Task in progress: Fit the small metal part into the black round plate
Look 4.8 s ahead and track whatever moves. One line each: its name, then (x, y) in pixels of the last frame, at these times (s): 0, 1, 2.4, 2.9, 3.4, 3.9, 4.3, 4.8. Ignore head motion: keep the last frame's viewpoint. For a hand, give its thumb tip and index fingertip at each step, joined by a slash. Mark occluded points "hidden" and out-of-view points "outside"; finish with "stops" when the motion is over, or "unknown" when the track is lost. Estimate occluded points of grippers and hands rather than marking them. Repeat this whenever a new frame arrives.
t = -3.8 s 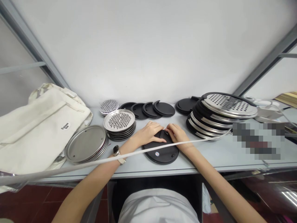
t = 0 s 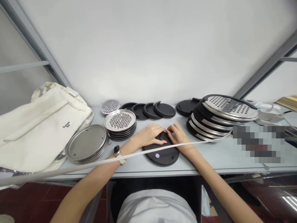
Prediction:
black round plate with white sticker: (161, 149) (161, 149) (158, 143) stops
small metal part: (166, 131) (163, 130) (158, 124) (156, 125) stops
left hand: (168, 143)/(167, 133) (162, 131)/(164, 131) (155, 123)/(157, 124) (153, 124)/(154, 126) stops
right hand: (168, 131)/(168, 133) (167, 131)/(164, 132) (159, 128)/(157, 123) (161, 124)/(159, 125) (157, 120)/(158, 125) (156, 120)/(156, 127) stops

